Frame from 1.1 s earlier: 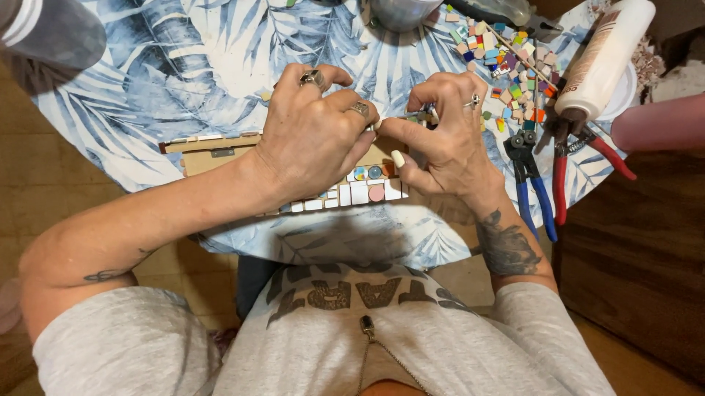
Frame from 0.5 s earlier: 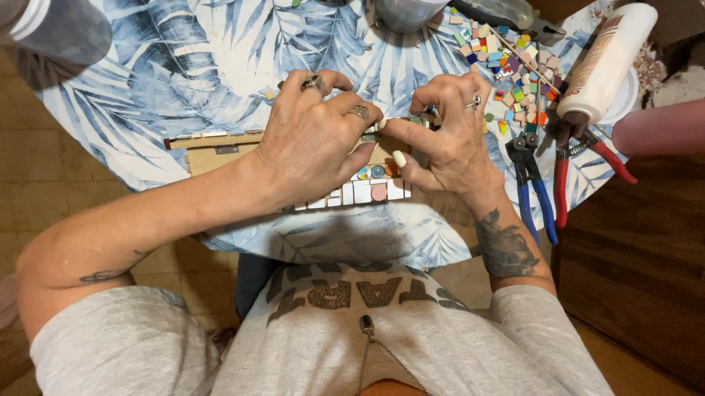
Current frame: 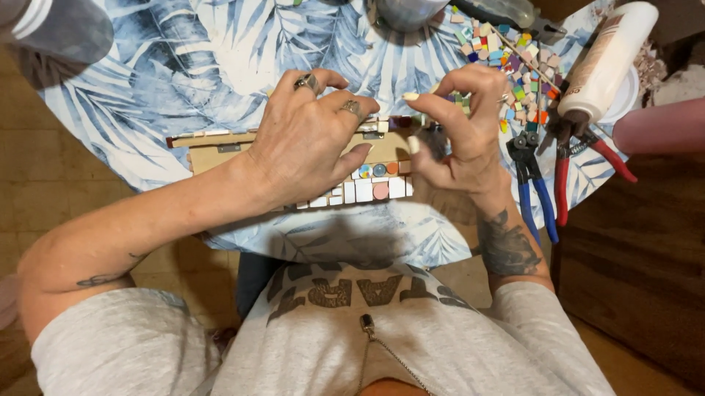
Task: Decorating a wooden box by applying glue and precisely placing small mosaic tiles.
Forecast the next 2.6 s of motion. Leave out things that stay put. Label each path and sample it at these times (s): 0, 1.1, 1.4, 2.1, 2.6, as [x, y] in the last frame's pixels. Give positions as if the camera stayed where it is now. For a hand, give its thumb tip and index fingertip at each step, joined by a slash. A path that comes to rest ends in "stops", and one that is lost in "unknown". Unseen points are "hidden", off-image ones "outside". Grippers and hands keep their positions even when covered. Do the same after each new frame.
left hand: [369, 147]/[370, 105] [363, 151]/[363, 107] [366, 153]/[364, 110] [390, 197]/[384, 118] [393, 196]/[386, 119]
right hand: [415, 135]/[412, 98] [377, 129]/[379, 114] [378, 130]/[380, 114] [468, 126]/[462, 126] [500, 128]/[469, 149]

